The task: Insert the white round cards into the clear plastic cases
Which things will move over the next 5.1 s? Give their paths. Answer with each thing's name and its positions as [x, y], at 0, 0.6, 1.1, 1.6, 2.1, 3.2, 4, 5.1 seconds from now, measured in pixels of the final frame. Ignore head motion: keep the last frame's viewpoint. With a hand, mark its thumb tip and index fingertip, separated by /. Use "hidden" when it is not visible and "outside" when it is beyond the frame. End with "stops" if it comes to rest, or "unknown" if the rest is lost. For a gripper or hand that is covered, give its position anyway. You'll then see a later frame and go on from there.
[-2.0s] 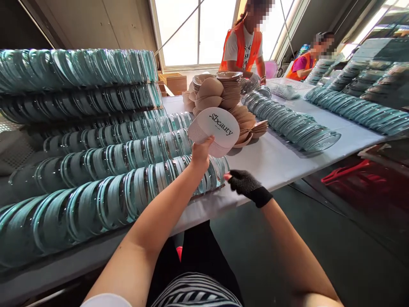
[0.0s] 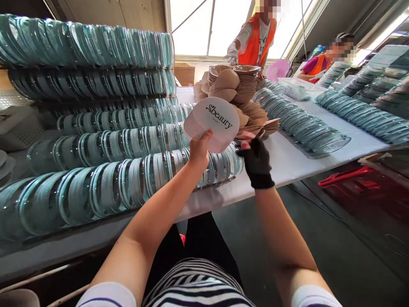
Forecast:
stack of white round cards: [212, 125] [194, 125] [190, 126] [189, 127] [192, 128] [163, 130] [162, 129] [140, 122]
white round card: hidden [241, 163] [216, 187] hidden hidden hidden hidden hidden
left hand: [213, 130]/[208, 127] [195, 129]/[188, 124] [187, 130]/[181, 124] [187, 132]/[181, 125] [193, 133]/[187, 129] [160, 133]/[152, 125] [160, 132]/[152, 125] [141, 132]/[129, 122]
right hand: [239, 143]/[237, 138] [247, 177]/[256, 168] [224, 194]/[224, 185] [208, 176]/[211, 177] [214, 156]/[212, 158] [197, 200]/[200, 187] [186, 176]/[187, 178] [203, 189]/[211, 174]

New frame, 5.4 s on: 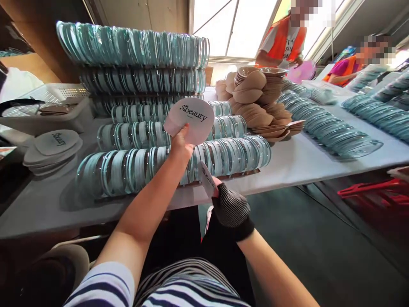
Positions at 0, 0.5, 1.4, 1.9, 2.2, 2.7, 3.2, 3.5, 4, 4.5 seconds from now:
stack of white round cards: [190, 120] [186, 123] [181, 124] [168, 122] [167, 123] [166, 124] [170, 123] [162, 127] [137, 122] [136, 125]
white round card: hidden hidden [193, 116] [191, 184] [187, 178] hidden hidden hidden hidden hidden
white round card: hidden hidden hidden hidden hidden hidden hidden [171, 121] [173, 190] [167, 168]
left hand: [189, 123]/[184, 118] [184, 126]/[181, 122] [187, 129]/[183, 124] [165, 126]/[160, 118] [164, 126]/[160, 119] [164, 127]/[159, 120] [169, 128]/[162, 120] [171, 130]/[167, 124] [134, 125]/[128, 117] [135, 128]/[126, 119]
right hand: [213, 186]/[209, 174] [205, 168]/[206, 170] [208, 125]/[211, 118] [199, 199]/[196, 182] [192, 185]/[192, 172] [187, 171]/[189, 172] [197, 147]/[200, 140] [181, 132]/[184, 114] [180, 202]/[178, 183] [170, 174]/[175, 173]

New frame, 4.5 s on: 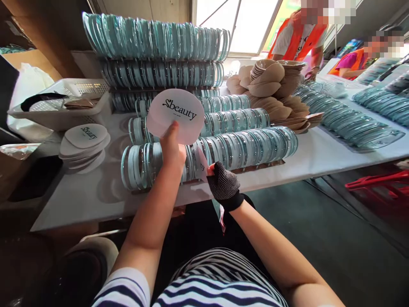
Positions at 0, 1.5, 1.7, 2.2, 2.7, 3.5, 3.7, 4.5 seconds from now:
stack of white round cards: [176, 116] [162, 119] [166, 115] [153, 116] [153, 115] [150, 115] [154, 117] [126, 118]
white round card: hidden [176, 111] [219, 96] [180, 158] [184, 165] [176, 175] hidden hidden
left hand: [178, 119]/[164, 110] [178, 123]/[170, 115] [167, 121]/[160, 113] [152, 119]/[146, 113] [151, 121]/[146, 114] [150, 122]/[147, 114] [162, 128]/[147, 115] [126, 120]/[125, 114]
right hand: [209, 165]/[209, 165] [190, 120]/[186, 101] [217, 123]/[221, 106] [178, 174]/[184, 158] [190, 160]/[189, 162] [183, 168]/[180, 170] [183, 120]/[192, 101] [193, 196]/[189, 167]

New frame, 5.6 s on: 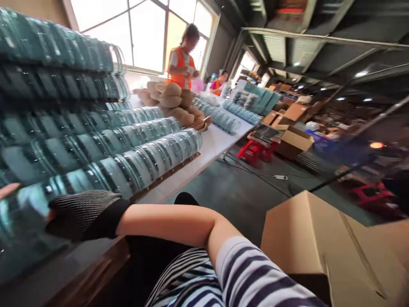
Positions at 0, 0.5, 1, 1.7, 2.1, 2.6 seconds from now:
white round card: hidden hidden hidden outside outside [97, 158]

